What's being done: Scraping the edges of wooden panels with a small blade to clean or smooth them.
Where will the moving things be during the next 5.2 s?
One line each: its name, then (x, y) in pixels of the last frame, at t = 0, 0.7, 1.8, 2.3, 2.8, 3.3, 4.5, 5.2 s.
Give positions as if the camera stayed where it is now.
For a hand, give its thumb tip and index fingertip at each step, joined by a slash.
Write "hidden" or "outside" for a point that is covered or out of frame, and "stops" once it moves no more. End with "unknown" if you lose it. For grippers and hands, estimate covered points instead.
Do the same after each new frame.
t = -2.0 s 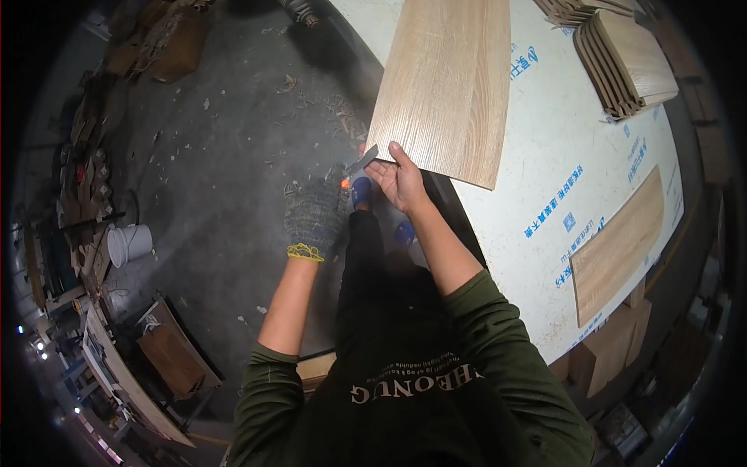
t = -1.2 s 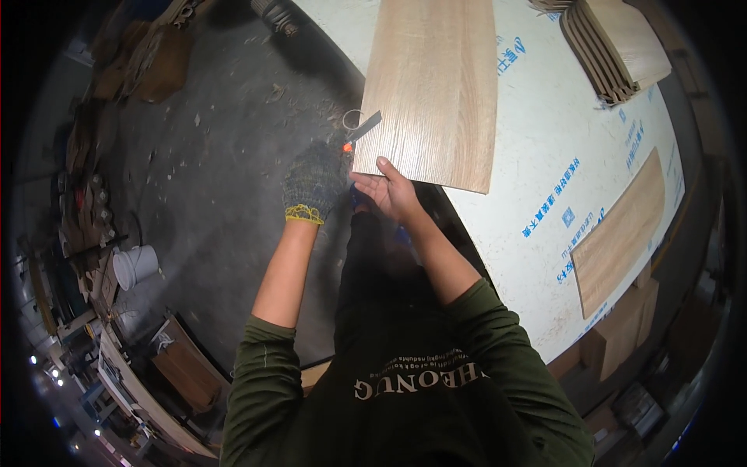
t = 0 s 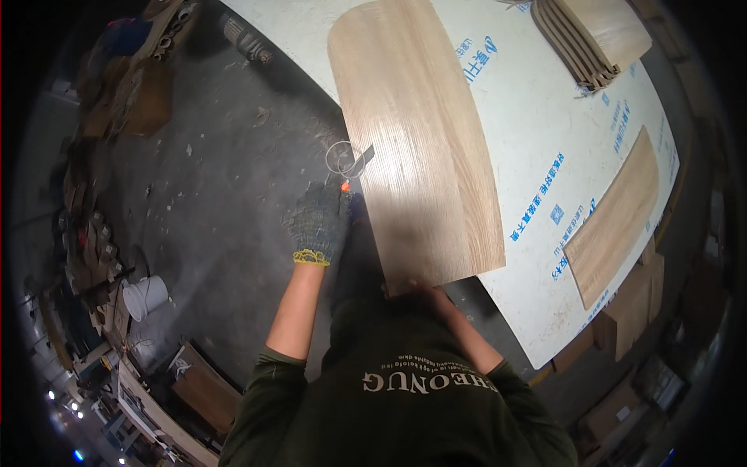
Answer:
wooden panel with a rounded corner: (413, 138) (414, 131) (374, 102) (368, 99) (364, 97) (367, 98) (362, 86) (352, 103)
orange and black utility knife: (345, 186) (324, 99) (292, 135) (286, 135) (268, 120) (254, 104) (250, 92) (250, 100)
left hand: (343, 196)/(333, 183) (324, 104)/(316, 92) (295, 141)/(284, 139) (287, 142)/(275, 135) (268, 125)/(259, 123) (254, 108)/(242, 96) (249, 98)/(243, 97) (245, 105)/(238, 107)
right hand: (407, 276)/(394, 270) (411, 274)/(399, 270) (413, 88)/(433, 69) (411, 81)/(427, 65) (413, 81)/(428, 65) (414, 84)/(429, 69) (340, 36)/(354, 24) (335, 49)/(343, 43)

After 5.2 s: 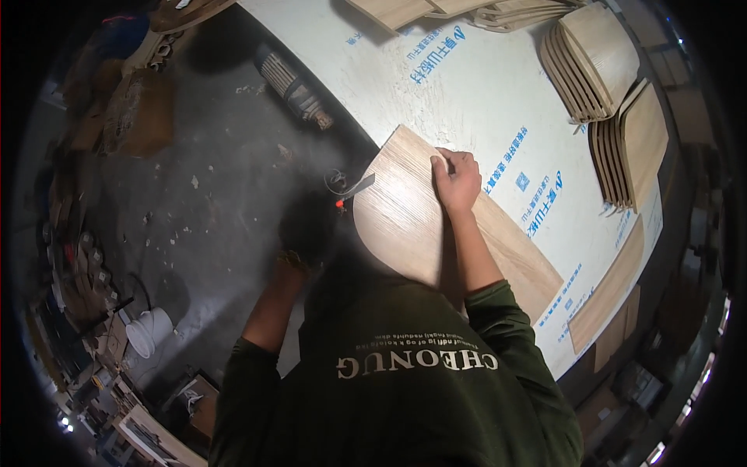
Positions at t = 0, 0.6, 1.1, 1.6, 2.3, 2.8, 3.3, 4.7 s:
wooden panel with a rounded corner: (449, 228) (452, 232) (456, 235) (460, 249) (495, 253) (502, 265) stops
orange and black utility knife: (341, 203) (361, 162) (361, 113) (333, 186) (370, 269) (373, 329) (374, 303) (389, 325)
left hand: (336, 209)/(325, 208) (348, 163)/(343, 159) (355, 115)/(350, 112) (343, 195)/(344, 188) (382, 273)/(374, 279) (401, 311)/(394, 306) (399, 290)/(395, 285) (412, 311)/(411, 295)
right hand: (434, 160)/(440, 152) (433, 161)/(438, 154) (431, 163)/(435, 155) (413, 249)/(442, 211) (536, 294)/(540, 272) (492, 233)/(508, 209) stops

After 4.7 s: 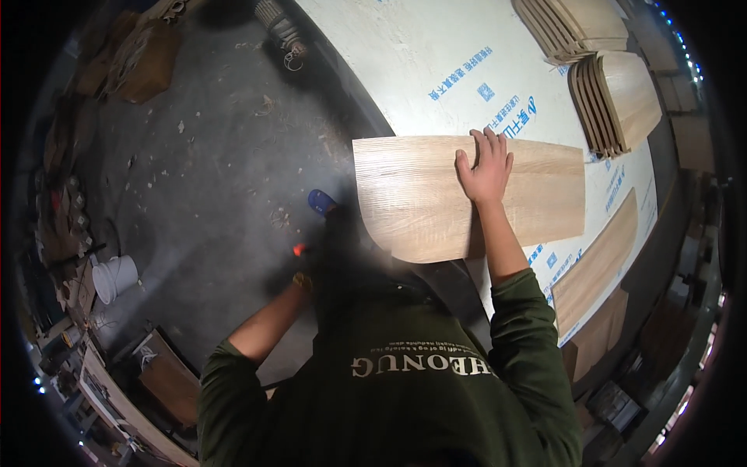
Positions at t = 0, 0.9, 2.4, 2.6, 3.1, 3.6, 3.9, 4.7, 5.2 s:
wooden panel with a rounded corner: (469, 196) (468, 198) (453, 170) (453, 169) (455, 168) (450, 161) (450, 163) (434, 149) (426, 123)
orange and black utility knife: (327, 250) (335, 263) (312, 218) (314, 186) (373, 225) (328, 125) (388, 217) (349, 141) (362, 151)
left hand: (355, 236)/(357, 218) (357, 227)/(360, 207) (342, 224)/(346, 205) (336, 170)/(341, 155) (391, 211)/(391, 189) (344, 110)/(348, 93) (409, 209)/(411, 194) (361, 129)/(365, 110) (377, 141)/(389, 124)
right hand: (459, 154)/(475, 133) (459, 151)/(475, 132) (489, 161)/(513, 145) (489, 159)/(513, 144) (501, 159)/(527, 145) (493, 185)/(519, 169) (492, 184)/(517, 169) (501, 234)/(528, 219) (458, 234)/(496, 191)

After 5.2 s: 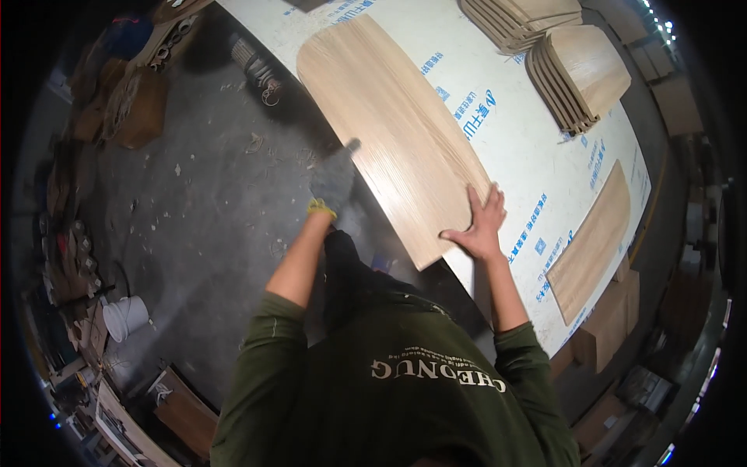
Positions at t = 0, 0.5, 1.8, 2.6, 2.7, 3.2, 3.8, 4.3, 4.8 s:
wooden panel with a rounded corner: (391, 134) (383, 130) (390, 137) (390, 130) (389, 129) (379, 109) (384, 111) (388, 131) (385, 130)
orange and black utility knife: (335, 170) (364, 246) (337, 184) (364, 271) (355, 295) (316, 284) (313, 158) (363, 247) (346, 225)
left hand: (347, 159)/(357, 142) (377, 243)/(381, 227) (350, 176)/(353, 161) (397, 276)/(404, 267) (397, 298)/(405, 291) (311, 268)/(310, 264) (322, 161)/(326, 139) (382, 247)/(381, 242) (374, 214)/(366, 211)
right hand: (439, 236)/(471, 188) (427, 244)/(451, 187) (427, 241)/(452, 185) (430, 242)/(457, 184) (407, 249)/(432, 192) (348, 151)/(333, 111) (385, 250)/(367, 219) (444, 211)/(449, 180) (444, 208)/(448, 177)

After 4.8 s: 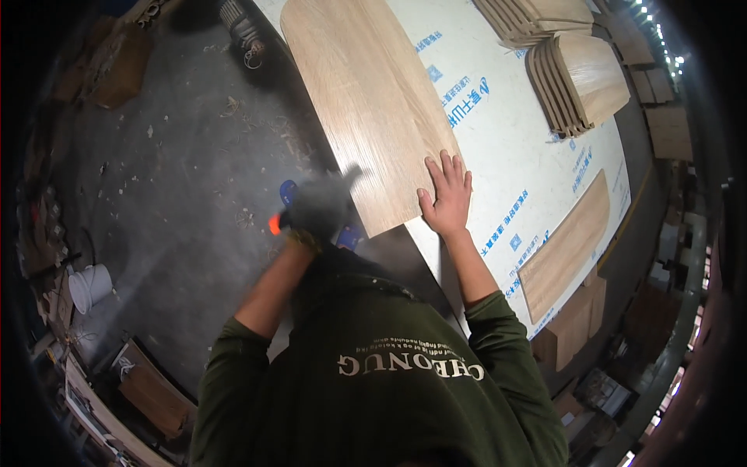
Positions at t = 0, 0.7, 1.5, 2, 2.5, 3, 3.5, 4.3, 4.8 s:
wooden panel with a rounded corner: (369, 103) (375, 107) (399, 94) (456, 79) (372, 129) (371, 163) (406, 142) (386, 112) (374, 99)
orange and black utility knife: (315, 198) (345, 233) hidden hidden (203, 220) (235, 253) (278, 234) (243, 261) (271, 204)
left hand: (346, 189)/(337, 185) (362, 217)/(373, 208) (288, 255)/(287, 242) (282, 236)/(282, 231) (243, 190)/(241, 184) (251, 191)/(248, 183) (283, 198)/(280, 200) (250, 270)/(249, 253) (267, 218)/(258, 212)
right hand: (420, 191)/(428, 160) (425, 189)/(432, 160) (493, 261)/(479, 208) (473, 62)/(487, 71) (348, 71)/(384, 73) (302, 121)/(337, 104) (349, 252)/(345, 257) (289, 197)/(282, 193) (289, 144)/(269, 154)

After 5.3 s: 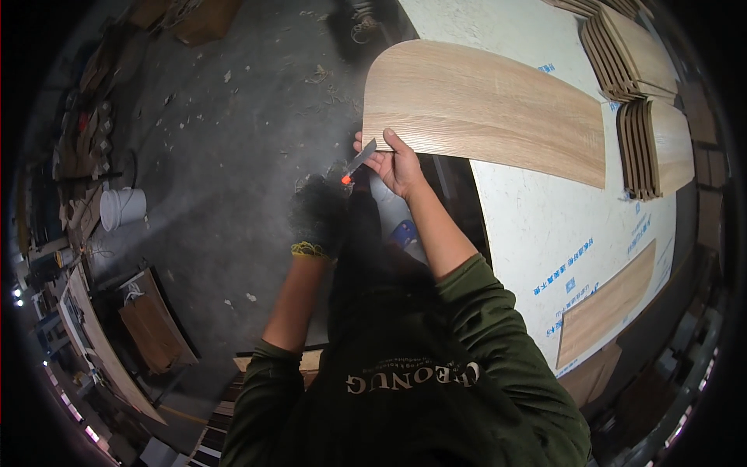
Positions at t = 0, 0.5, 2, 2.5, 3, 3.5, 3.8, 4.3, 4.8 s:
wooden panel with a rounded corner: (484, 107) (484, 107) (493, 142) (490, 145) (485, 143) (488, 155) (489, 163) (471, 138) (472, 136)
orange and black utility knife: (347, 180) (345, 170) (355, 163) (366, 161) (368, 168) (407, 153) (406, 175) (386, 171) (397, 137)
left hand: (340, 187)/(330, 186) (335, 177)/(332, 172) (354, 170)/(352, 148) (363, 166)/(365, 143) (362, 173)/(366, 150) (400, 156)/(400, 142) (403, 178)/(405, 161) (382, 174)/(382, 150) (393, 141)/(390, 123)
right hand: (387, 126)/(365, 131) (385, 129)/(366, 130) (414, 219)/(404, 214) (426, 249)/(417, 245) (431, 257)/(430, 256) (448, 279)/(446, 279) (528, 198)/(546, 199) (502, 131)/(540, 136) (500, 135)/(539, 138)

